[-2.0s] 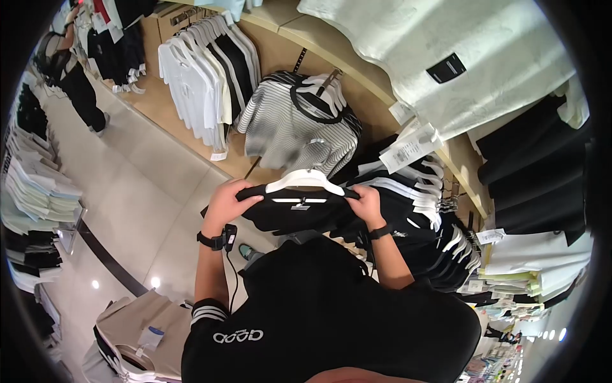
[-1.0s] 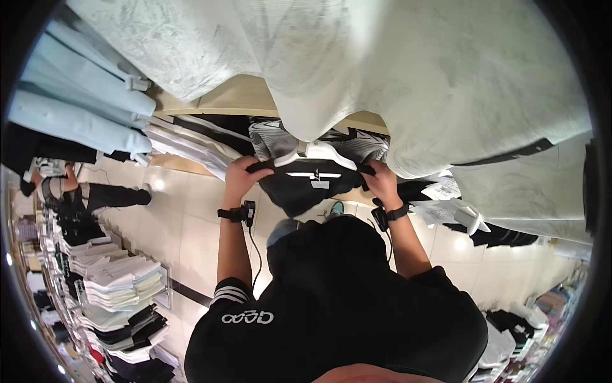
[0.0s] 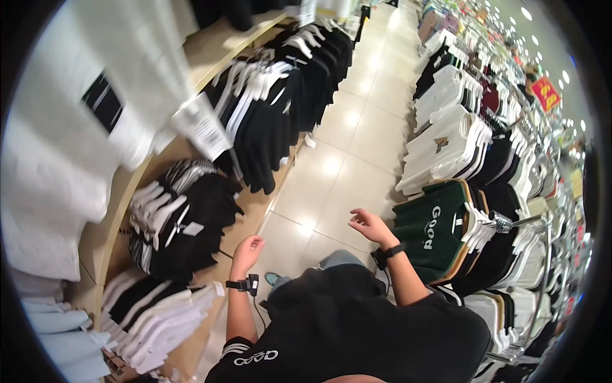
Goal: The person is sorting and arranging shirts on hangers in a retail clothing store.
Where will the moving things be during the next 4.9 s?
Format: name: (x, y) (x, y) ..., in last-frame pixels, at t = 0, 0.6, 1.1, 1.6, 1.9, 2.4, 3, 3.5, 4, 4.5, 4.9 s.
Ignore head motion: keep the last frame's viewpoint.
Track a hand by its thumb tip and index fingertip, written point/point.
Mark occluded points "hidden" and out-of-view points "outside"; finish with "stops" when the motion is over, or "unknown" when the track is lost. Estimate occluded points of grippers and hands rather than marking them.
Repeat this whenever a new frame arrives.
black T-shirt with chest emblem on white hanger: (277, 123) (277, 123) (277, 123) (285, 108) (297, 130) (323, 188) (243, 234) (197, 238) stops
left hand: (263, 243)/(260, 241) (324, 162)/(302, 141) (259, 109)/(249, 111) (281, 113)/(274, 119) (318, 128)/(316, 138) (351, 208)/(363, 224) (221, 269)/(221, 290) (171, 269)/(165, 278) (221, 247)/(219, 251) (292, 203)/(287, 207) (286, 121)/(287, 125)
right hand: (350, 224)/(352, 214) (411, 199)/(410, 200) (388, 135)/(389, 138) (301, 73)/(293, 57) (307, 86)/(302, 80) (295, 149)/(286, 144) (220, 190)/(213, 180) (202, 194)/(192, 180) (298, 220)/(303, 208) (378, 240)/(383, 236) (410, 192)/(409, 192)

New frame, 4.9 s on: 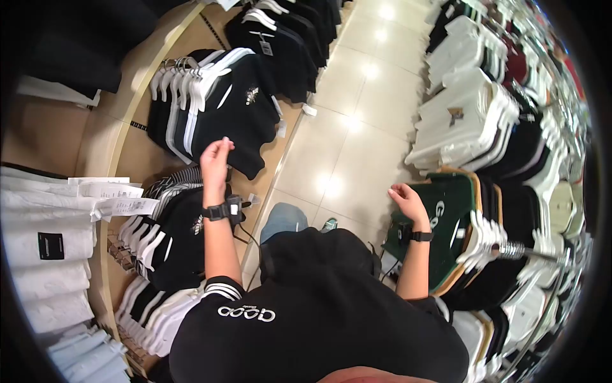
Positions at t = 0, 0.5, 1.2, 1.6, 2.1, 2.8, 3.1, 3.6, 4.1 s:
black T-shirt with chest emblem on white hanger: (239, 117) (239, 117) (234, 107) (244, 144) (269, 194) (211, 234) (201, 247) (211, 226) (211, 226)
left hand: (225, 139)/(230, 141) (194, 115)/(187, 118) (213, 123)/(205, 130) (232, 156)/(228, 170) (267, 232)/(273, 248) (183, 275)/(183, 290) (180, 280)/(177, 290) (166, 271)/(157, 274) (221, 256)/(218, 257)
right hand: (388, 192)/(392, 187) (363, 132)/(368, 131) (235, 66)/(225, 58) (235, 87)/(228, 82) (227, 161)/(220, 154) (181, 205)/(173, 199) (176, 223)/(169, 217) (219, 222)/(214, 206) (335, 235)/(337, 223)

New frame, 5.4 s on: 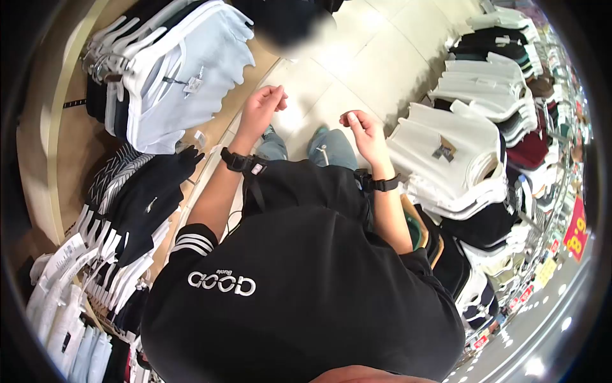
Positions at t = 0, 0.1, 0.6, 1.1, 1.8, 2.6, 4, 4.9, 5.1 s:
pale blue T-shirt on white hanger: (191, 84) (191, 84) (191, 84) (191, 84) (204, 65) (210, 99) (201, 250) (156, 219) (160, 218)
left hand: (282, 93)/(285, 97) (299, 88)/(296, 92) (331, 100)/(326, 97) (266, 98)/(263, 100) (165, 115)/(155, 123) (192, 180)/(194, 193) (203, 304)/(212, 310) (133, 267)/(134, 271) (138, 264)/(135, 266)
right hand: (346, 117)/(342, 117) (338, 101)/(335, 103) (328, 87)/(321, 83) (275, 89)/(271, 85) (201, 37)/(190, 16) (196, 68)/(184, 61) (156, 269)/(149, 266) (134, 245)/(136, 236) (140, 247)/(136, 239)

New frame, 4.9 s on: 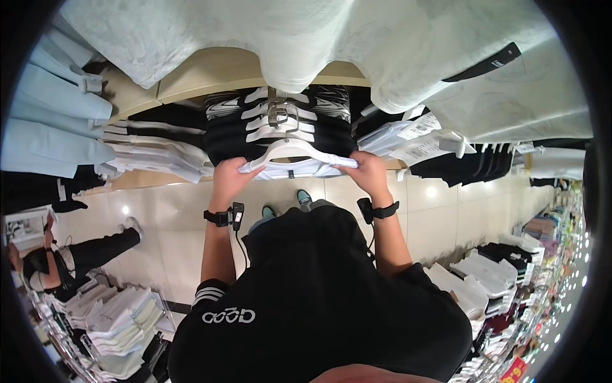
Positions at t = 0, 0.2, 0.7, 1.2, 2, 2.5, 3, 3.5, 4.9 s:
pale blue T-shirt on white hanger: (296, 169) (293, 172) (289, 157) stops
pale blue T-shirt on white hanger: (384, 140) (384, 140) (384, 140) (384, 140) (384, 140) (403, 142) (411, 156) (387, 202) (190, 205)
left hand: (262, 169)/(245, 172) (255, 173)/(239, 169) (266, 192)/(259, 178) (372, 212)/(377, 208) (438, 155)/(440, 149) (421, 134)/(409, 131) (437, 174)/(435, 174) (404, 240)/(398, 250) (146, 229)/(142, 242)
right hand: (336, 167)/(353, 167) (329, 174)/(341, 166) (348, 218)/(358, 204) (411, 260)/(413, 254) (445, 244)/(444, 241) (472, 158)/(478, 148) (460, 146)/(461, 144) (438, 179)/(443, 175) (167, 170)/(175, 161)

